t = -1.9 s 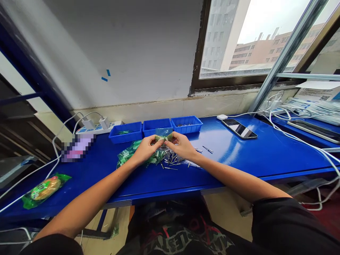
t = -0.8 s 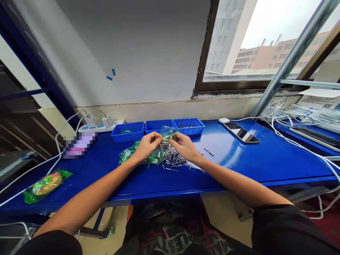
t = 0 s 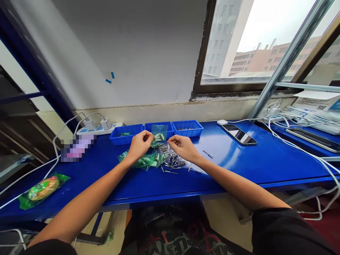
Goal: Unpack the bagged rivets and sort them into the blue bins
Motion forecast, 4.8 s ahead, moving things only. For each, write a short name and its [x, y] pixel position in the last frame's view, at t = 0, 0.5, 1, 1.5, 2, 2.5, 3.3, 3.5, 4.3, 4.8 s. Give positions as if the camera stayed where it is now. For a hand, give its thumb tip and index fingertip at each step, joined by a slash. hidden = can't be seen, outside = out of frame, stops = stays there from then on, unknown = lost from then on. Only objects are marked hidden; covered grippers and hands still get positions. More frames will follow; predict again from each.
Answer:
small green plastic parts bag: [159, 134] [155, 122] [147, 120] [139, 118] [131, 116] [130, 123] [127, 134] stops
left hand: [154, 137]/[153, 140] [152, 126]/[152, 127] [155, 139]/[156, 138] [162, 130]/[159, 130] [130, 118]/[129, 113] [134, 133]/[132, 129] [160, 154]/[157, 155] [159, 154]/[158, 153] [162, 151]/[164, 149] [160, 145]/[164, 146]
right hand: [169, 143]/[167, 145] [166, 148]/[165, 150] [165, 152]/[163, 154] [165, 153]/[163, 155] [165, 153]/[162, 155] [165, 152]/[163, 154] [166, 151]/[164, 152] [166, 152]/[164, 153] [167, 150]/[164, 150] [170, 144]/[168, 144]

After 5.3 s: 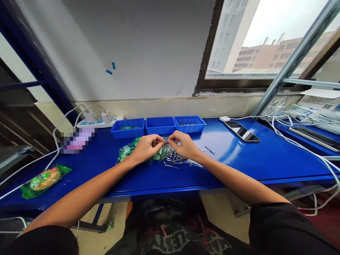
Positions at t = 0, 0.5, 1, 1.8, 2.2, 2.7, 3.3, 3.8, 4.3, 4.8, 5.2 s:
small clear bag of rivets: [166, 142] [165, 142] [165, 143] [165, 144] [167, 142] [169, 138] [167, 141] [166, 144] [167, 144] [165, 143] [157, 136]
left hand: [163, 144]/[164, 144] [162, 141]/[162, 142] [163, 143]/[162, 144] [165, 144]/[163, 145] [164, 142]/[162, 143] [163, 140]/[161, 140] [163, 139]/[162, 142] [165, 145]/[166, 146] [165, 144]/[166, 146] [161, 139]/[162, 141] [153, 131]/[152, 133]
right hand: [170, 141]/[169, 144] [171, 140]/[171, 142] [167, 144]/[167, 146] [169, 143]/[168, 146] [172, 139]/[172, 141] [176, 133]/[177, 136] [172, 137]/[172, 140] [169, 145]/[170, 146] [169, 145]/[171, 146] [170, 144]/[172, 144] [172, 140]/[173, 140]

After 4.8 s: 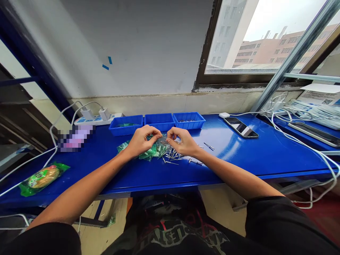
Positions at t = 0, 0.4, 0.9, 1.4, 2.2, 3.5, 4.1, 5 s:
small clear bag of rivets: [164, 140] [155, 133] [164, 139] [165, 139] [166, 139] [165, 137] [170, 135] [169, 134]
left hand: [160, 136]/[160, 138] [151, 128]/[150, 130] [160, 136]/[160, 139] [162, 139]/[163, 138] [162, 141]/[165, 138] [163, 137]/[160, 135] [167, 143]/[170, 130] [167, 142]/[170, 131]
right hand: [169, 140]/[171, 141] [171, 137]/[172, 137] [168, 136]/[168, 138] [169, 136]/[169, 139] [168, 137]/[168, 140] [168, 135]/[167, 134] [173, 131]/[171, 131] [173, 131]/[170, 131]

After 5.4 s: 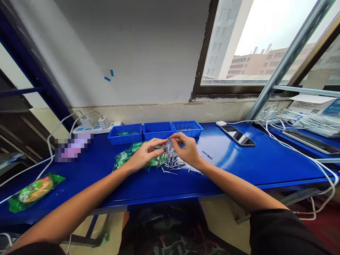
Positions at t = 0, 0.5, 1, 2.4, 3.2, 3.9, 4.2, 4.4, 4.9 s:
small clear bag of rivets: [169, 145] [168, 145] [167, 146] [159, 148] [147, 130] [152, 131] hidden hidden hidden
left hand: [165, 151]/[170, 142] [161, 149]/[169, 144] [162, 150]/[166, 146] [156, 152]/[155, 152] [145, 134]/[141, 131] [150, 132]/[148, 129] [154, 128]/[151, 120] [176, 133]/[177, 128] [191, 131]/[186, 128]
right hand: [172, 141]/[170, 140] [171, 142]/[169, 142] [170, 143]/[168, 143] [164, 151]/[162, 148] [183, 133]/[182, 132] [191, 136]/[192, 135] [190, 139]/[190, 138] [190, 139]/[189, 138] [193, 139]/[190, 138]

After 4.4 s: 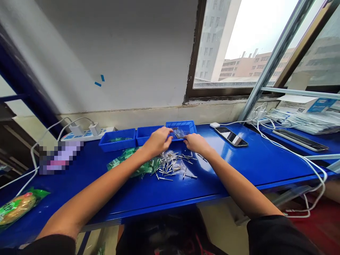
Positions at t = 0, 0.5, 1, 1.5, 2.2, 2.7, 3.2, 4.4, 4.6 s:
clear plastic packets of rivets: [179, 132] [180, 130] [182, 128] [183, 126] [150, 132] [153, 134] stops
blue plastic bin: [182, 130] [183, 130] [183, 130] [184, 131] [185, 137] [183, 132] [183, 136] stops
left hand: [171, 137]/[172, 132] [186, 135]/[182, 131] [190, 134]/[183, 131] [178, 126]/[178, 127] [151, 130]/[148, 131] [152, 126]/[152, 124] [148, 146]/[149, 144] [151, 143]/[152, 143] [151, 157]/[152, 153]
right hand: [186, 142]/[185, 142] [189, 142]/[185, 142] [188, 143]/[186, 143] [188, 146]/[186, 145] [185, 141]/[184, 136] [185, 136]/[186, 136] [182, 138]/[182, 139] [176, 143]/[175, 140] [175, 142]/[172, 137]

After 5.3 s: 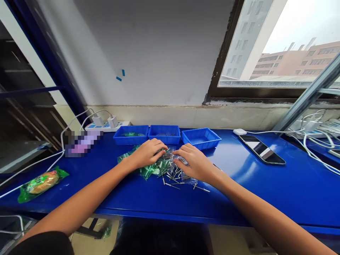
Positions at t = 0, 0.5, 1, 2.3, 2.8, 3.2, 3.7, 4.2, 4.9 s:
left hand: [165, 154]/[168, 152] [166, 160]/[169, 154] [170, 156]/[167, 155] [172, 158]/[169, 162] [172, 157]/[169, 161] [170, 156]/[168, 160] [171, 157]/[170, 160] [171, 157]/[169, 161] [170, 158]/[167, 163]
right hand: [175, 161]/[172, 157] [173, 162]/[172, 159] [173, 162]/[172, 161] [176, 156]/[175, 160] [175, 160]/[176, 163] [172, 161]/[172, 160] [173, 159]/[177, 162] [174, 161]/[178, 164] [176, 157]/[175, 160]

